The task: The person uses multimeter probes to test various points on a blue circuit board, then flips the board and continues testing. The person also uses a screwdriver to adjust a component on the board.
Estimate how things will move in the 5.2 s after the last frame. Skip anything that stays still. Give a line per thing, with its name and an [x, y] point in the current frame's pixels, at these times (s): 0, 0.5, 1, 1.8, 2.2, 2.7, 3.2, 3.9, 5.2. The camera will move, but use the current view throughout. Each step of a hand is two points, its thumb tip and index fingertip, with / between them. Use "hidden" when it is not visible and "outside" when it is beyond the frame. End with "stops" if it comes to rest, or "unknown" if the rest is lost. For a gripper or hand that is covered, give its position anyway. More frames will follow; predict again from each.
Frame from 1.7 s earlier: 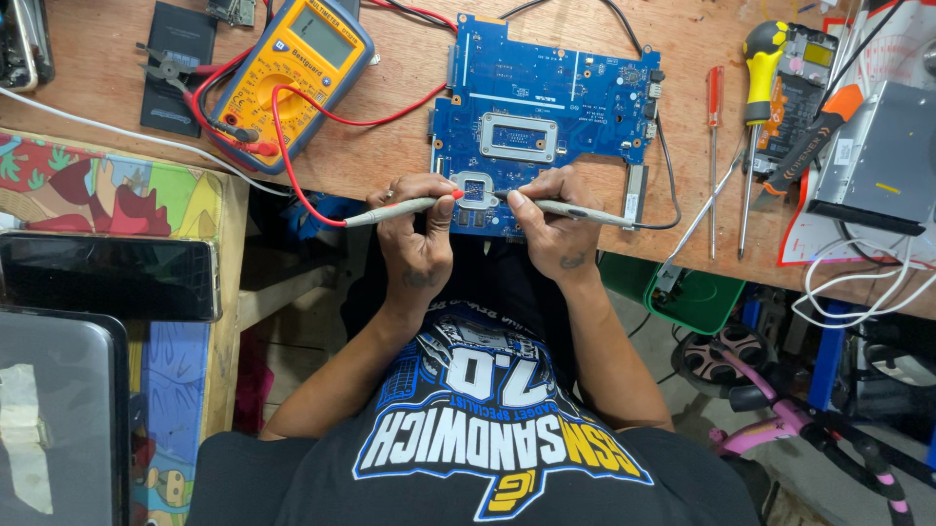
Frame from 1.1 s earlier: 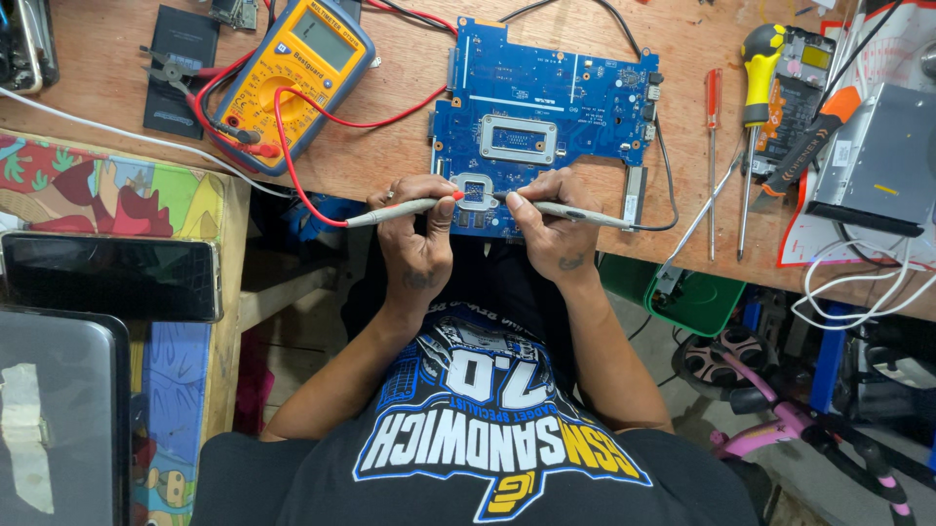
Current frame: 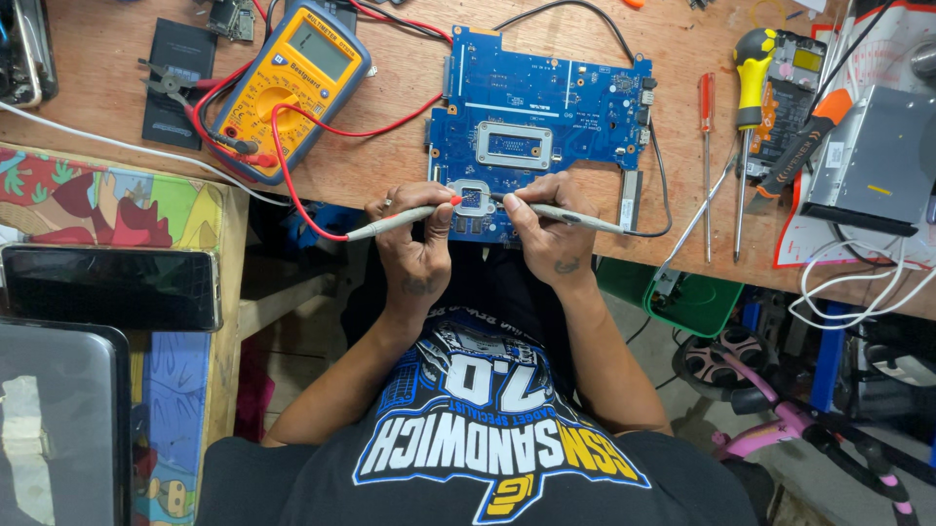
grey multimeter probe with red tip and red lead: [401, 219] [400, 220] [392, 219] [393, 220] [394, 220] [390, 219] stops
left hand: [453, 200]/[451, 198] [453, 200]/[450, 198] [443, 200]/[441, 200] [444, 201]/[444, 201] [447, 202]/[444, 201] [444, 201]/[444, 201] [434, 204]/[433, 206] stops

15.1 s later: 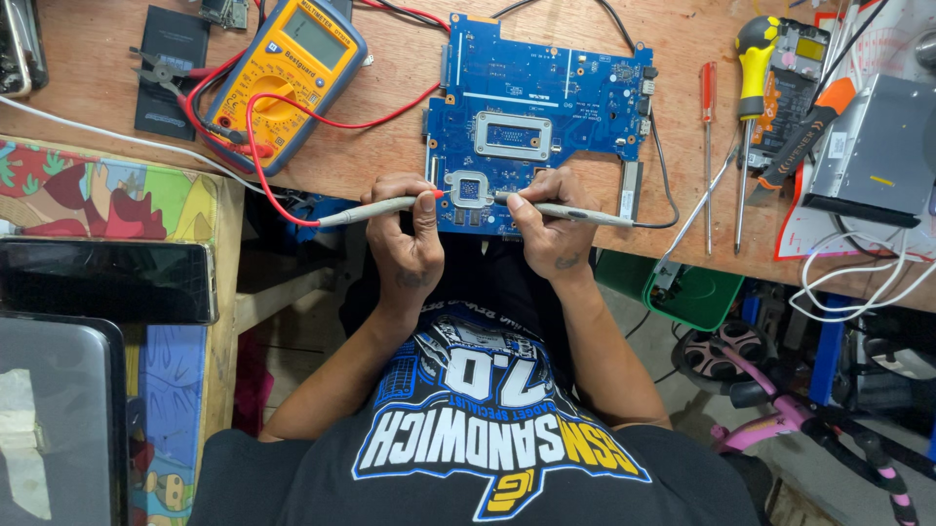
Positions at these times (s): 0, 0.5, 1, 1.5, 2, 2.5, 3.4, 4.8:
grey multimeter probe with red tip and red lead: [377, 207] [378, 207] [378, 209] [376, 208] [377, 207] [375, 209] [402, 218] [398, 215]
grey multimeter probe with black tip and black lead: [569, 210] [569, 210] [566, 210] [583, 254] [654, 220] [599, 186] [587, 229] [569, 235]
left hand: [430, 187]/[429, 192] [431, 188]/[427, 193] [431, 188]/[427, 193] [429, 188]/[425, 192] [430, 187]/[427, 189] [430, 194]/[431, 197] [456, 212]/[451, 216] [450, 200]/[448, 204]
right hand: [515, 194]/[529, 200] [515, 194]/[528, 200] [511, 196]/[527, 200] [535, 239]/[550, 242] [621, 202]/[635, 207] [546, 158]/[561, 151] [528, 218]/[550, 217] [517, 216]/[537, 219]

